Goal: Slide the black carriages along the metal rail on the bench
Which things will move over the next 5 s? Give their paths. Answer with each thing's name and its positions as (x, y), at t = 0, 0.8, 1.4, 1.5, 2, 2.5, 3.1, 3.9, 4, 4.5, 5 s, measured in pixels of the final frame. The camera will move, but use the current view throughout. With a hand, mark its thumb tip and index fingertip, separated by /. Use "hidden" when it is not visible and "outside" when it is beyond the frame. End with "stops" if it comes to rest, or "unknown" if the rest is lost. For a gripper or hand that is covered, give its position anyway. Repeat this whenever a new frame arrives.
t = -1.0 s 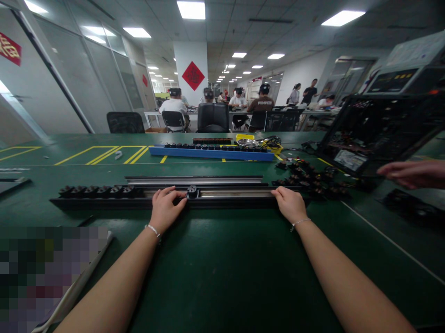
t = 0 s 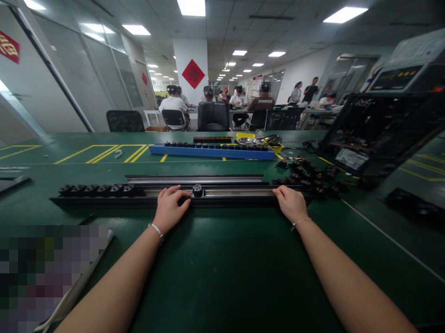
black wheeled carriage: (197, 191) (201, 191) (204, 190) (204, 191) (207, 190) (210, 190) (213, 190) (219, 190) (220, 190) (223, 190) (225, 190)
left hand: (188, 199)/(190, 196) (189, 201)/(194, 196) stops
right hand: (275, 189)/(277, 198) (262, 193)/(260, 192) (218, 203)/(210, 194) (217, 203)/(209, 195) (219, 203)/(210, 195) (221, 203)/(213, 196) (225, 203)/(217, 196) (230, 203)/(223, 196) (231, 203)/(224, 196) (235, 203)/(227, 195) (237, 202)/(229, 196)

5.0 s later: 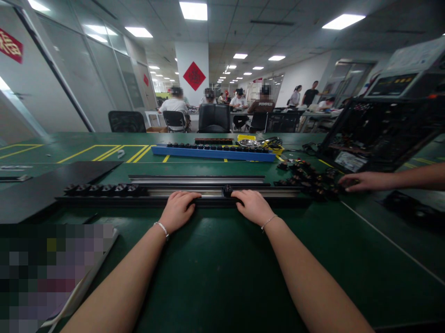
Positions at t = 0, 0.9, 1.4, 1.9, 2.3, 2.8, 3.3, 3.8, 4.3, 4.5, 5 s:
black wheeled carriage: (227, 191) (233, 191) (236, 191) (237, 192) (239, 191) (245, 191) (248, 191) (252, 191) (255, 191) stops
right hand: (239, 203)/(231, 197) (240, 199)/(237, 198) (242, 197)/(239, 198) (231, 192)/(238, 188) (235, 191)/(238, 190) (241, 191)/(244, 190) (243, 191)/(246, 190) (248, 191)/(251, 190) (251, 191)/(253, 189) (252, 191)/(255, 189) (252, 191)/(258, 191)

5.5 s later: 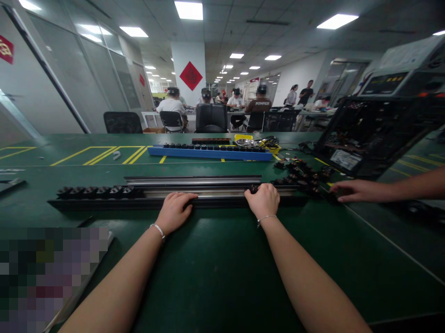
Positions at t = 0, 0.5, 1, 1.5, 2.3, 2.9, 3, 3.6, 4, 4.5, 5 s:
black wheeled carriage: (254, 190) (257, 189) (259, 189) (260, 189) (266, 189) (269, 189) (270, 189) (273, 189) (276, 189) (280, 189) (283, 189)
right hand: (250, 191)/(257, 190) (253, 190)/(260, 190) (255, 190)/(261, 189) (255, 191)/(261, 190) (261, 190)/(266, 190) (265, 190)/(271, 190) (266, 190)/(272, 190) (268, 191)/(275, 190) (272, 191)/(278, 190) (275, 190)/(282, 190) (277, 190)/(285, 190)

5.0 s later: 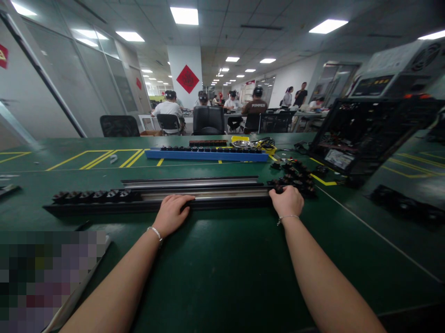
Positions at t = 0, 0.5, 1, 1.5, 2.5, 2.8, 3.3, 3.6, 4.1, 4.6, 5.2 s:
black wheeled carriage: (279, 189) (281, 189) (284, 189) (286, 189) (291, 189) (293, 189) (296, 189) (298, 189) (301, 189) (306, 190) (315, 192)
right hand: (274, 190)/(281, 190) (276, 190)/(283, 190) (278, 190)/(286, 190) (280, 190)/(288, 190) (285, 190)/(292, 190) (285, 190)/(294, 190) (288, 190)/(297, 190) (290, 190)/(298, 191) (293, 190)/(301, 190) (298, 190)/(306, 191) (306, 192)/(313, 193)

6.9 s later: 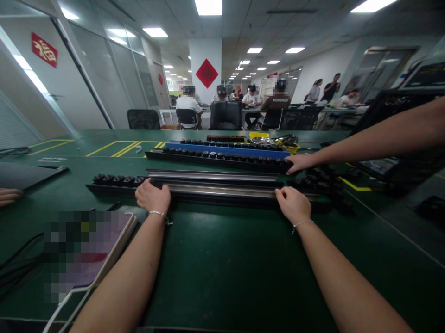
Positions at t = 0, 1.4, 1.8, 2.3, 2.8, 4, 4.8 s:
black wheeled carriage: (156, 183) (156, 184) (160, 184) (163, 184) (167, 184) (174, 185) (180, 185)
left hand: (164, 186)/(150, 180) (161, 185)/(152, 180) (164, 185)/(155, 180) (167, 185)/(158, 180) (171, 185)/(162, 181) (178, 186)/(171, 182) (183, 186)/(175, 182)

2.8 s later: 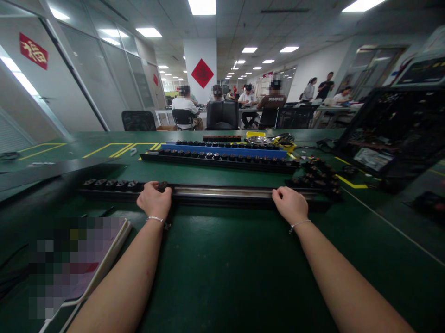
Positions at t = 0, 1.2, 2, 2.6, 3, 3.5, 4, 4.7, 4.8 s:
black wheeled carriage: (162, 187) (170, 188) (176, 188) (180, 188) (183, 188) (187, 188) (188, 188) (192, 189) (193, 189)
left hand: (166, 188)/(157, 184) (174, 188)/(167, 185) (179, 189)/(171, 185) (183, 189)/(175, 185) (185, 189)/(178, 186) (188, 190)/(181, 187) (189, 190)/(182, 188) (193, 191)/(186, 189) (193, 191)/(187, 190)

